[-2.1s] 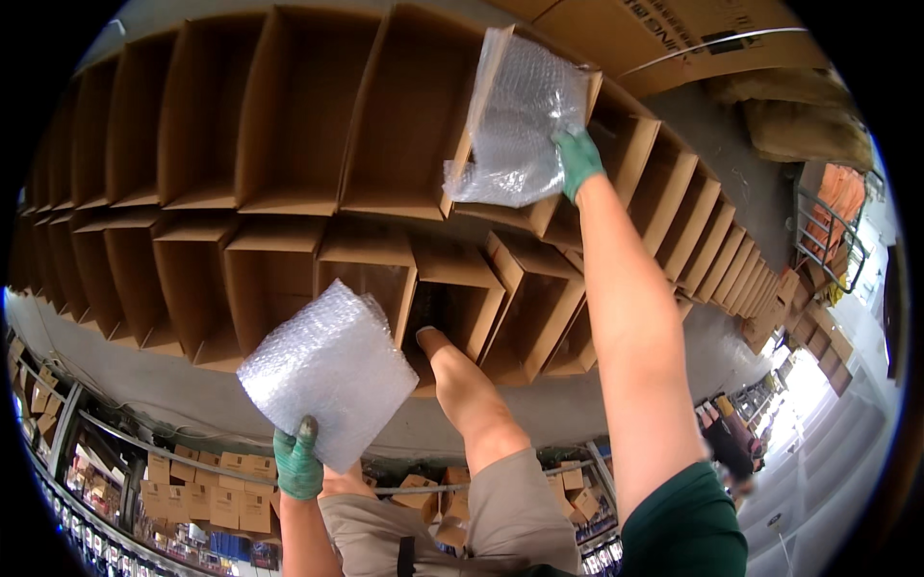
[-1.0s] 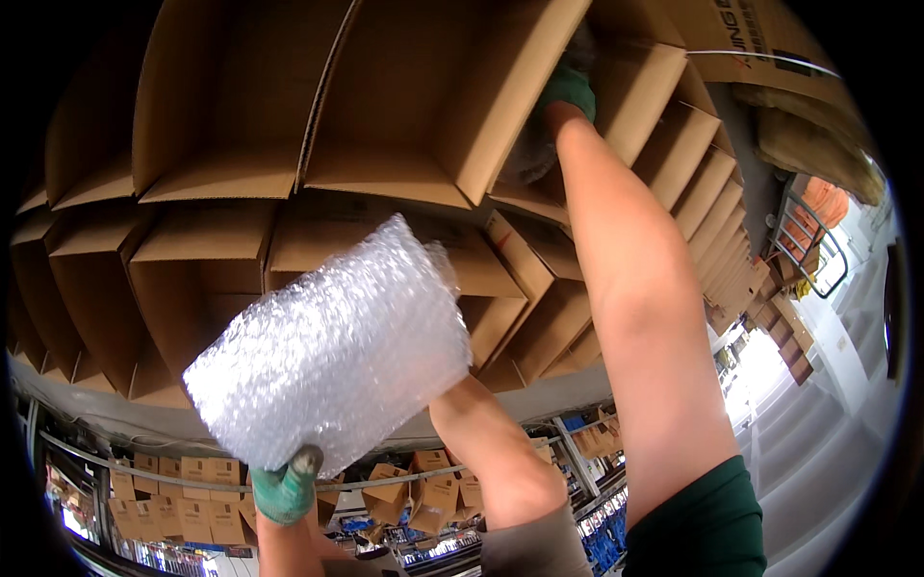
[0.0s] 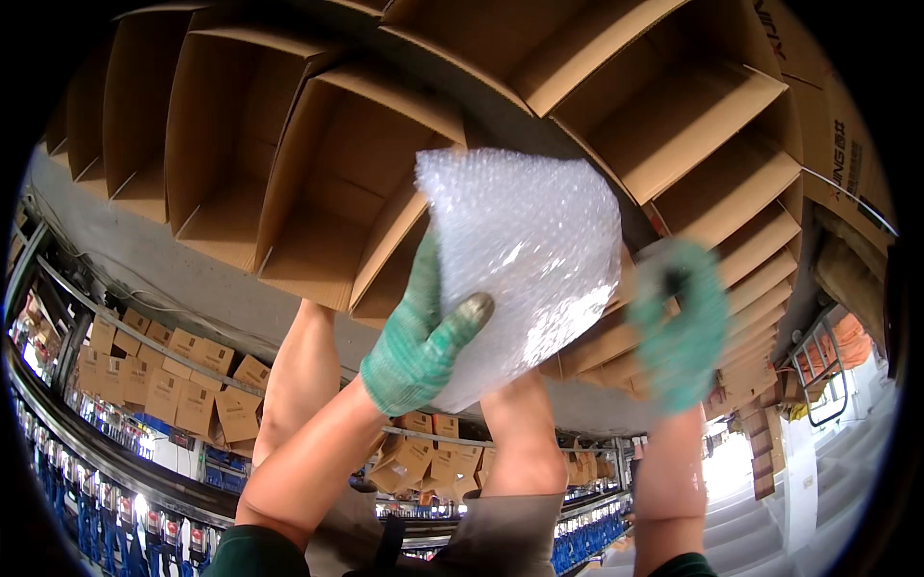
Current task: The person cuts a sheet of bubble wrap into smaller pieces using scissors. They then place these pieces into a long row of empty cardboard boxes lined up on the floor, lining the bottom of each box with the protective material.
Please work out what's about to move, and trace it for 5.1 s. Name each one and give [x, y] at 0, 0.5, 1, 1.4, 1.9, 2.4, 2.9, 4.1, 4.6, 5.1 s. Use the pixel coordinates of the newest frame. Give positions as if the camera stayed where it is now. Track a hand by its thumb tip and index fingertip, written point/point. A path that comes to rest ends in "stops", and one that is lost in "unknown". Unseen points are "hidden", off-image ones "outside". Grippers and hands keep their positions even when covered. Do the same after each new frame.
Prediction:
stack of bubble wrap sheets: [520, 260] [488, 264] [483, 288] [467, 266] [392, 187] [391, 215] [414, 219] [399, 212] [418, 205] [408, 248]
bubble wrap sheet: hidden hidden hidden [562, 272] [696, 92] [664, 70] [628, 91] [644, 71] hidden hidden
left hand: [487, 302]/[451, 218] [488, 338]/[472, 234] [451, 312]/[445, 234] [456, 320]/[458, 263] [316, 234]/[329, 197] [316, 275]/[333, 227] [342, 252]/[340, 222] [336, 244]/[324, 224] [382, 273]/[356, 208] [371, 277]/[415, 231]
right hand: [627, 276]/[655, 257] [493, 353]/[517, 330] [547, 330]/[549, 324] [585, 341]/[602, 296] [720, 107]/[721, 96] [691, 87]/[700, 73] [664, 90]/[681, 69] [563, 84]/[554, 66] [556, 257]/[584, 206] [436, 296]/[475, 233]

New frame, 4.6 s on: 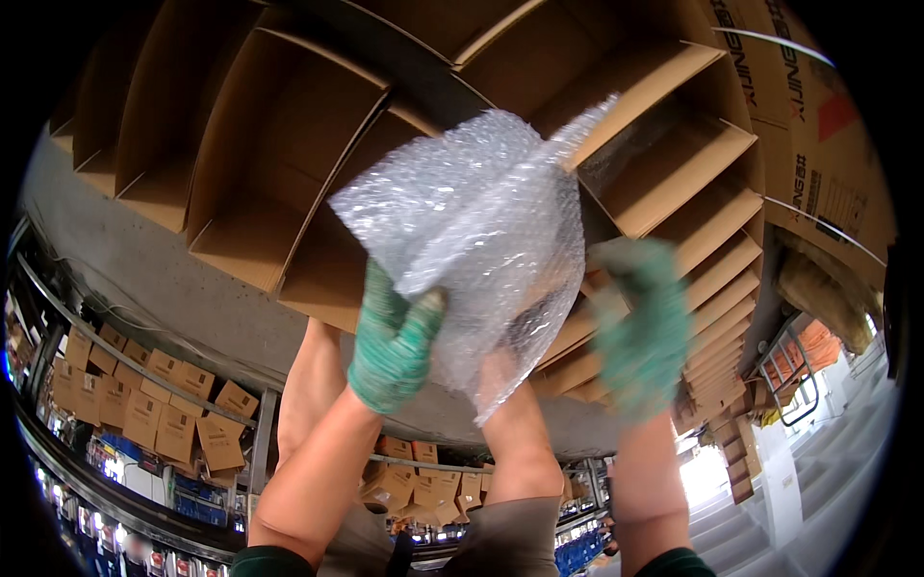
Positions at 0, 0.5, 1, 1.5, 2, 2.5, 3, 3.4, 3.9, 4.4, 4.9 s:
stack of bubble wrap sheets: [469, 238] [473, 275] [471, 255] [398, 214] [363, 185] [351, 207] [354, 241] [298, 182] [265, 217] [256, 226] [245, 207]
bubble wrap sheet: hidden [559, 225] [524, 193] [710, 238] [587, 55] [553, 83] [507, 58] hidden hidden hidden hidden
left hand: [440, 296]/[405, 237] [449, 299]/[470, 261] [504, 340]/[477, 245] [346, 245]/[359, 221] [301, 234]/[317, 206] [271, 245]/[290, 223] [294, 288]/[314, 235] [224, 344]/[251, 244] [229, 271]/[248, 238] [224, 269]/[227, 247] [234, 257]/[232, 239]
right hand: [596, 284]/[615, 247] [501, 315]/[526, 265] [513, 307]/[518, 270] [777, 318]/[789, 251] [628, 52]/[635, 43] [594, 55]/[633, 35] [541, 83]/[520, 131] [367, 116]/[409, 77] [310, 206]/[346, 146] [351, 256]/[338, 216] [322, 174]/[276, 152]

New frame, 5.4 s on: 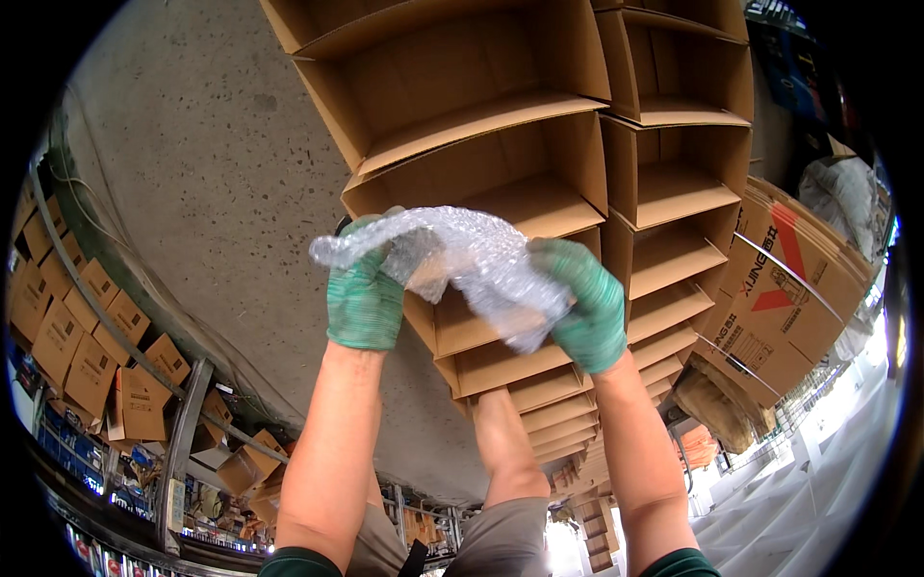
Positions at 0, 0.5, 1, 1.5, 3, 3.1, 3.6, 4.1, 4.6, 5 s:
stack of bubble wrap sheets: [455, 260] [471, 191] [466, 181] [492, 164] hidden hidden hidden hidden hidden hidden
left hand: [386, 242]/[381, 215] [398, 253]/[376, 207] [432, 259]/[427, 227] [464, 259]/[460, 231] [22, 349]/[22, 327] [42, 367]/[44, 353] unknown
right hand: [556, 291]/[541, 251] [537, 164]/[536, 155] [538, 150]/[538, 146] [465, 167]/[462, 156] [661, 478]/[649, 465] unknown

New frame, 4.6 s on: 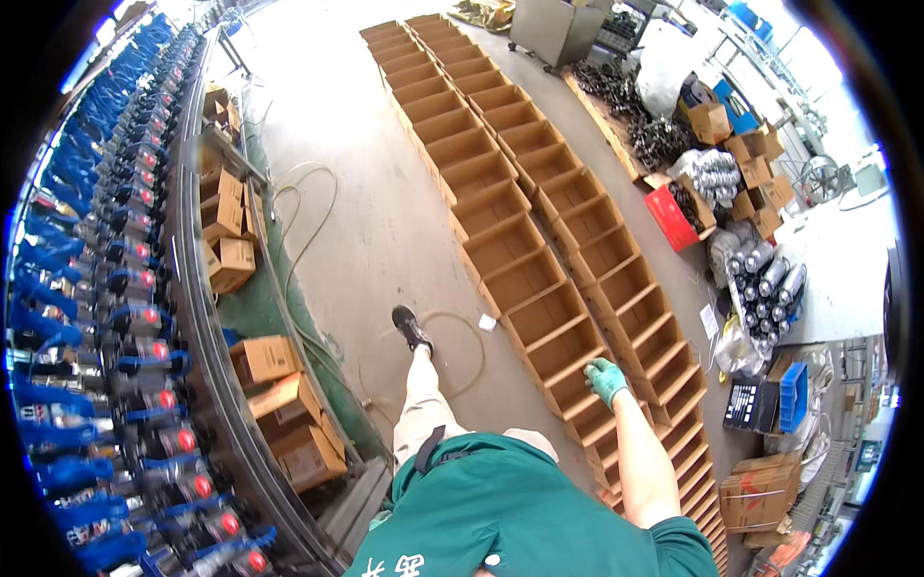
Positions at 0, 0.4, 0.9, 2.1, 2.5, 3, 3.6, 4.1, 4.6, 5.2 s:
left hand: [396, 510]/[399, 506] [252, 266]/[256, 261] [261, 228]/[263, 231] [258, 66]/[259, 67] [281, 15]/[282, 16] outside outside outside outside outside
right hand: [586, 370]/[584, 365] [524, 309]/[522, 312] [449, 132]/[450, 135] [373, 6]/[376, 9] [364, 8]/[364, 10] outside outside outside outside outside

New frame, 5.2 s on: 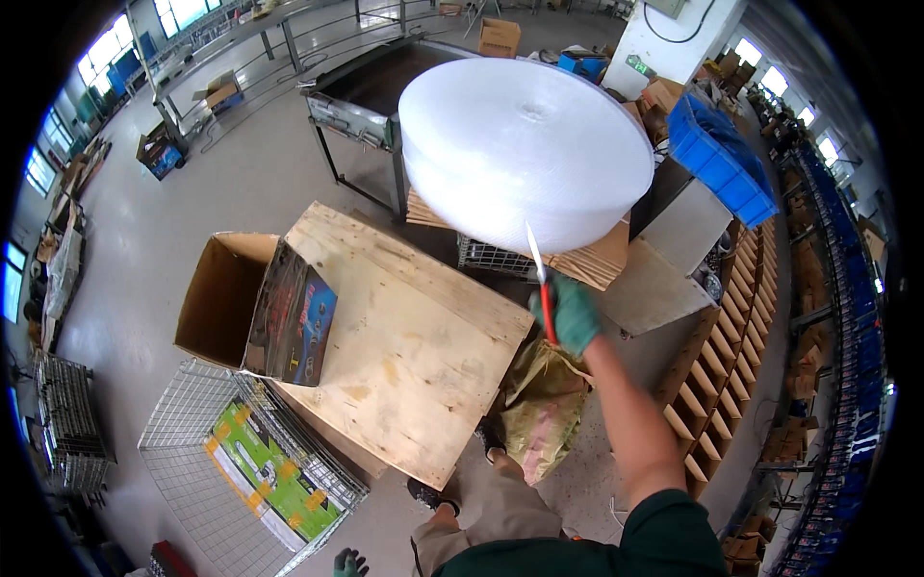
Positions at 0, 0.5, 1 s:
red-handled scissors: [543, 286] [510, 125] [515, 132]
large roll of bubble wrap: [524, 147] [525, 151] [524, 166]
left hand: [351, 559]/[350, 552] [401, 561]/[396, 557] [392, 453]/[390, 448]
right hand: [537, 293]/[534, 280] [508, 127]/[522, 121] [513, 134]/[518, 128]

